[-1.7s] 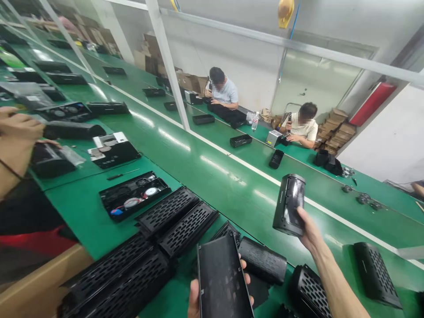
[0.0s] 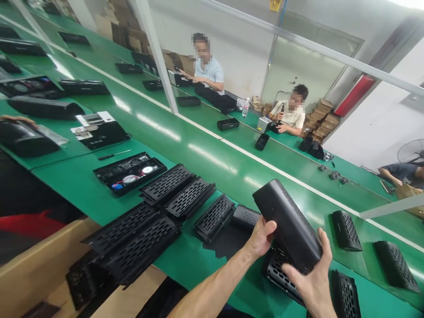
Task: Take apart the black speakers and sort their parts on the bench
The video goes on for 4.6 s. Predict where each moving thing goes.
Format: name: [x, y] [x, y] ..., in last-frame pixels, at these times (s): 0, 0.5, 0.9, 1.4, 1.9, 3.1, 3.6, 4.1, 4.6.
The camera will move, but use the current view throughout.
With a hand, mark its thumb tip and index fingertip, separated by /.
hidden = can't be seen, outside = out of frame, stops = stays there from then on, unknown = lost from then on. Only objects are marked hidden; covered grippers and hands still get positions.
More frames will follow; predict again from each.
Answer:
black speaker body: [288, 225] [305, 228] [306, 228] [305, 230] [303, 233] [298, 252] [296, 262] [293, 266] [299, 271]
black speaker grille cover: [298, 221] [305, 216] [304, 211] [301, 210] hidden hidden hidden [290, 266] [297, 271]
left hand: [276, 225]/[282, 208] [281, 226]/[287, 181] [286, 229]/[288, 183] [283, 225]/[281, 187] [296, 245]/[287, 202] [282, 232]/[277, 218] [282, 236]/[278, 223] [282, 236]/[280, 239] [285, 244]/[281, 230]
right hand: [293, 253]/[325, 228] [317, 263]/[336, 234] [326, 262]/[342, 233] [332, 262]/[349, 232] [311, 252]/[325, 219] [325, 276]/[330, 249] [331, 266]/[323, 251] [326, 274]/[320, 255] [336, 284]/[328, 262]

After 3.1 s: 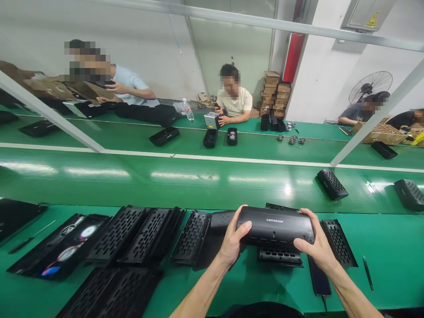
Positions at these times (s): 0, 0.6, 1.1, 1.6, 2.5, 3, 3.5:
black speaker body: [275, 227] [277, 235] [276, 240] [284, 241] [298, 187] stops
black speaker grille cover: hidden hidden [276, 240] [284, 241] [300, 185] stops
black speaker grille cover: [280, 256] [280, 256] [280, 256] [280, 256] [280, 256] [280, 247] [281, 252]
black mesh cloth sheet: [211, 247] [211, 247] [211, 247] [211, 247] [226, 245] [278, 242] [280, 248]
left hand: [247, 220]/[247, 206] [250, 223]/[250, 210] [252, 222]/[256, 223] [257, 227]/[256, 214] [237, 251]/[238, 258] [262, 253]/[261, 254] [263, 242]/[261, 246]
right hand: [296, 238]/[300, 210] [301, 225]/[297, 214] [300, 234]/[297, 218] [309, 238]/[306, 220] unknown

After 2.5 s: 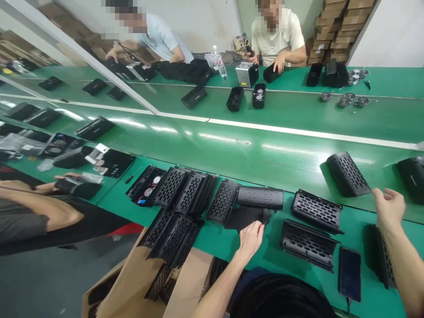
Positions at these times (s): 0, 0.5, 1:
black mesh cloth sheet: [252, 218] [308, 241] [310, 246]
left hand: [262, 225]/[262, 231] [287, 243]/[285, 241] [289, 229]/[286, 232]

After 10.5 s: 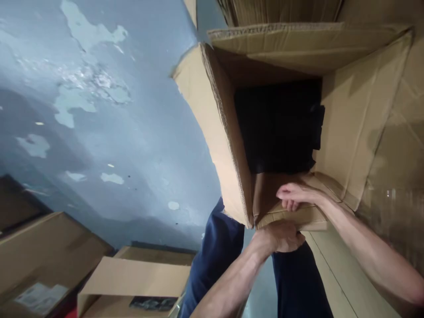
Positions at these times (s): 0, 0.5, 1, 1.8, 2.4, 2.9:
open cardboard box: [282, 133] [276, 129] [276, 125] [275, 130] [274, 130] [278, 131]
thick bundle of black mesh cloths: [280, 125] [280, 125] [285, 123] [294, 118] [294, 117] hidden
right hand: [275, 195]/[277, 197] [258, 131]/[257, 130] unknown

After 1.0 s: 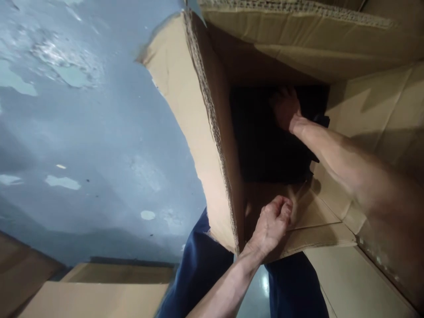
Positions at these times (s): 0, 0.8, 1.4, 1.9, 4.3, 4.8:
thick bundle of black mesh cloths: [286, 131] [295, 128] [295, 126] hidden hidden hidden
left hand: [291, 201]/[292, 211] [291, 193]/[295, 204] stops

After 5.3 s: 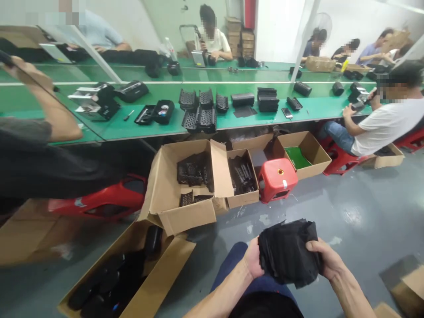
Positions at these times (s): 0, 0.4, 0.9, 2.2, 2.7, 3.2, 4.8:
thin pile of black mesh cloths: [244, 111] [244, 111] [244, 111] [244, 111] [237, 114] [251, 122] [258, 105]
thick bundle of black mesh cloths: [288, 253] [264, 179] [244, 145] [237, 119] [232, 120] [229, 120] hidden
left hand: [272, 234]/[284, 240] [252, 171]/[264, 172] [231, 143]/[240, 140] [238, 115]/[232, 120] [229, 118]/[224, 123] [227, 117]/[224, 122] unknown
right hand: [304, 247]/[300, 238] [275, 172]/[274, 172] [252, 134]/[252, 133] [241, 117]/[241, 119] [243, 112]/[244, 109] [257, 120]/[259, 122] [239, 113]/[236, 114]

